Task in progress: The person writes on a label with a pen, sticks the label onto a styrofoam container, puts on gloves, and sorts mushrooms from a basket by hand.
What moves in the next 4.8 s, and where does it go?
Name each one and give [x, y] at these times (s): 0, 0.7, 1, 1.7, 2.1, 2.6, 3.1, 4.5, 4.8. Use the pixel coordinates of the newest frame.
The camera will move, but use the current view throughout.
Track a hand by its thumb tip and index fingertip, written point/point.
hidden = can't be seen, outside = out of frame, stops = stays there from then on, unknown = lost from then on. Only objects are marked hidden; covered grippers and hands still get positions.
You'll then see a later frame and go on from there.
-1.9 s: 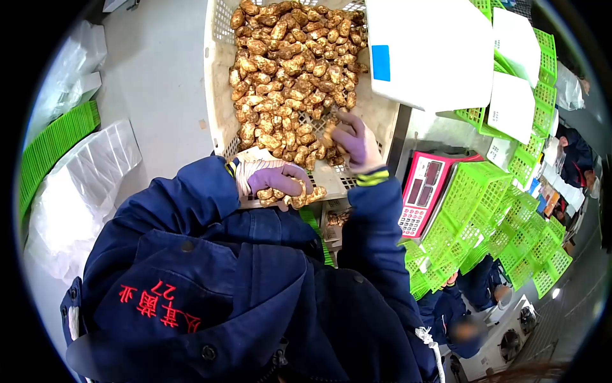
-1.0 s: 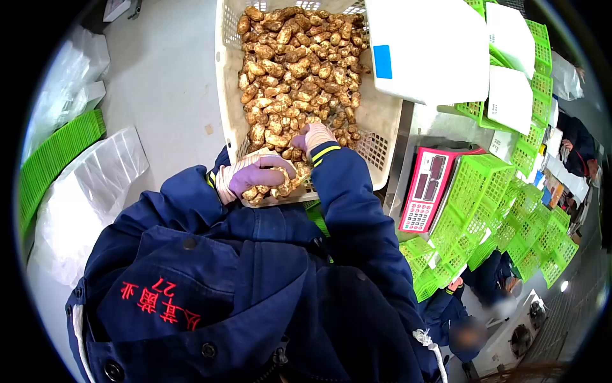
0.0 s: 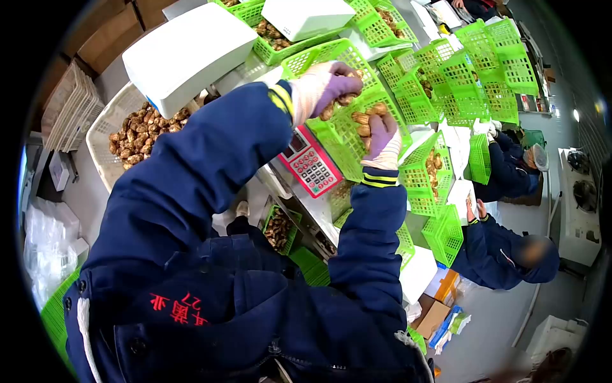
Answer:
handful of brown mushrooms: hidden hidden hidden [152, 205] [159, 204] [161, 203] [155, 203] [147, 224] [151, 227]
left hand: [354, 85]/[348, 83] [166, 203]/[171, 202] [147, 193]/[154, 194] [148, 192]/[152, 181] [151, 184]/[159, 187] [155, 188]/[160, 186] [150, 188]/[156, 186] [142, 205]/[153, 202] [148, 209]/[158, 206]
right hand: [373, 115]/[376, 108] [174, 167]/[178, 161] [171, 152]/[179, 155] [159, 175]/[163, 171] [167, 170]/[167, 163] [170, 171]/[167, 160] [166, 180]/[165, 173] [157, 180]/[154, 168] [162, 181]/[162, 174]

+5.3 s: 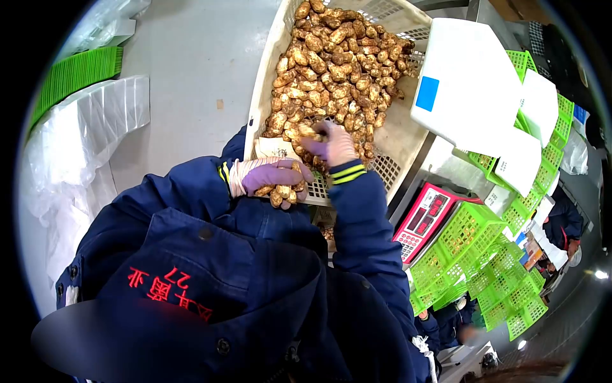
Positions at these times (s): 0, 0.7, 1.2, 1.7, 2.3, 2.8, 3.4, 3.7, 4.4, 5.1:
handful of brown mushrooms: [282, 191] [278, 196] [447, 237] hidden hidden hidden hidden hidden hidden hidden
handful of brown mushrooms: hidden hidden hidden hidden hidden [300, 147] [304, 152] [303, 171] hidden hidden
left hand: [299, 177]/[309, 183] [293, 184]/[305, 191] [472, 234]/[467, 223] [449, 244]/[444, 235] [292, 156]/[298, 157] [299, 139]/[306, 130] [311, 129]/[318, 125] [313, 150]/[323, 154] [317, 122]/[316, 117] [334, 134]/[332, 130]
right hand: [306, 145]/[315, 127] [287, 138]/[280, 119] [460, 262]/[473, 258] [461, 270]/[468, 268] [289, 110]/[298, 90] [316, 124]/[319, 112] [322, 130]/[328, 116] [335, 90]/[344, 87] [348, 143]/[369, 131] [323, 262]/[318, 256]

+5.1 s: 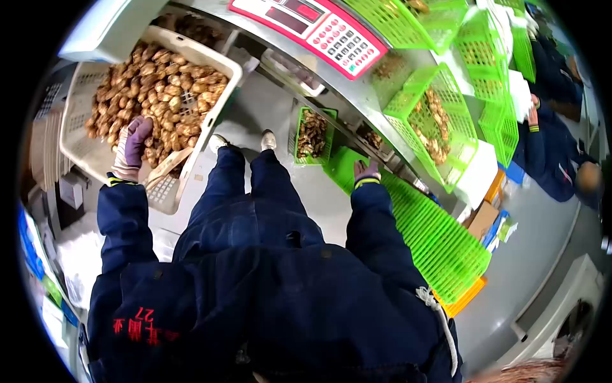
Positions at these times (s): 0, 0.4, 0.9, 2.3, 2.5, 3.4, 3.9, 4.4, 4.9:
handful of brown mushrooms: hidden [149, 181] [146, 165] [127, 162] [126, 169] [121, 176] [116, 168] outside hidden
handful of brown mushrooms: hidden hidden hidden hidden hidden [125, 119] [131, 101] outside hidden
left hand: [145, 124]/[149, 123] [131, 163]/[147, 157] [137, 153]/[145, 142] [113, 161]/[126, 139] [114, 161]/[126, 144] [109, 174]/[118, 154] [102, 167]/[111, 149] unknown
right hand: [372, 158]/[366, 159] [201, 131]/[195, 124] [140, 82]/[147, 80] [139, 112]/[148, 106] [150, 85]/[155, 88] [118, 120]/[122, 116] [127, 117]/[127, 107] unknown

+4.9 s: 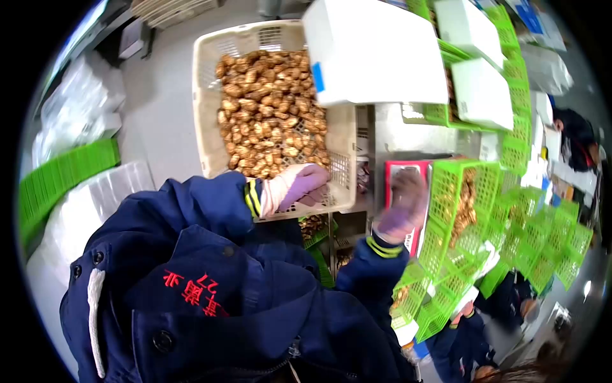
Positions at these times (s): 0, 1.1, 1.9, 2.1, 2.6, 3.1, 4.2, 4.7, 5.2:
handful of brown mushrooms: hidden [236, 150] [236, 160] [240, 164] [244, 170] [246, 166] [248, 160] [248, 161] [241, 152]
left hand: [324, 177]/[330, 178] [229, 149]/[232, 137] [248, 156]/[248, 151] [246, 152]/[250, 149] [249, 159]/[260, 147] [245, 149]/[252, 139] [240, 141]/[251, 139] [241, 140]/[254, 141] [232, 132]/[246, 130]
right hand: [407, 187]/[404, 176] [251, 139]/[254, 135] [263, 103]/[269, 83] [280, 126]/[285, 110] [283, 107]/[289, 98] [295, 118]/[299, 109] [253, 129]/[264, 115] [298, 104]/[312, 97] [278, 118]/[290, 107]

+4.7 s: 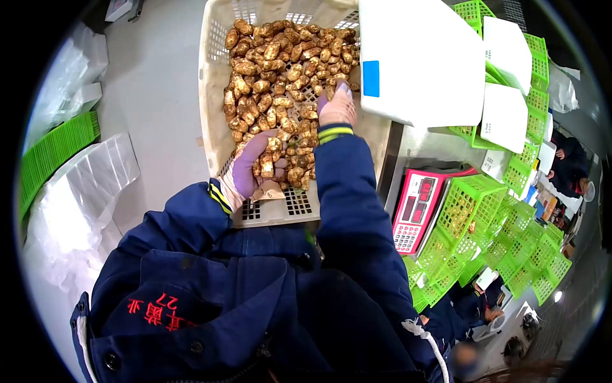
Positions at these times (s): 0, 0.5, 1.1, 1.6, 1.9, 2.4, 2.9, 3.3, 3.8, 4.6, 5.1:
handful of brown mushrooms: [268, 161] [263, 154] [360, 199] hidden hidden hidden hidden hidden hidden hidden hidden
few brown mushrooms: hidden [318, 101] [370, 223] [391, 265] [404, 266] [392, 255] hidden hidden hidden hidden hidden
handful of brown mushrooms: hidden hidden hidden hidden hidden hidden hidden hidden [276, 179] [272, 164] [280, 173]
left hand: [260, 136]/[275, 136] [254, 129]/[269, 124] [372, 186]/[386, 171] [468, 284]/[479, 264] [409, 270]/[419, 264] [442, 282]/[446, 270] [348, 192]/[353, 170] [296, 177]/[289, 194] [272, 176]/[288, 156] [272, 146]/[280, 135] [280, 152]/[292, 155]
right hand: [325, 92]/[341, 86] [303, 108]/[315, 94] [366, 227]/[370, 205] [402, 264]/[395, 254] [413, 268]/[403, 259] [408, 249]/[402, 245] [345, 233]/[358, 214] [346, 171]/[350, 163] [318, 144]/[320, 138] [287, 149]/[295, 138] [295, 162]/[295, 147]

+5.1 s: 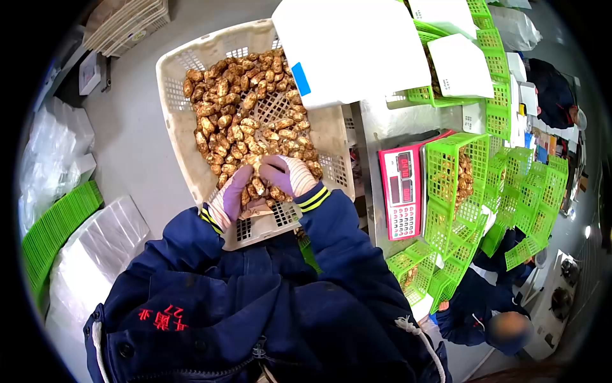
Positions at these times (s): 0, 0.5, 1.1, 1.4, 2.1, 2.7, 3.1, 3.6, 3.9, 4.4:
handful of brown mushrooms: [253, 189] [251, 193] [251, 194] [255, 186] [292, 218] hidden hidden hidden hidden hidden
left hand: [247, 170]/[261, 170] [250, 182]/[257, 181] [251, 185]/[266, 172] [259, 206]/[250, 172] [296, 198]/[305, 183] [476, 194]/[472, 181] [276, 189]/[278, 187] [244, 187]/[249, 184] [234, 167]/[235, 160] [237, 167]/[242, 165]
right hand: [262, 174]/[260, 162] [296, 125]/[300, 112] [298, 128]/[302, 122] [281, 130]/[283, 120] [295, 196]/[297, 175] [467, 237]/[476, 235] [305, 233]/[307, 208] [288, 144]/[293, 136] [261, 149]/[267, 143] [268, 98]/[272, 87]

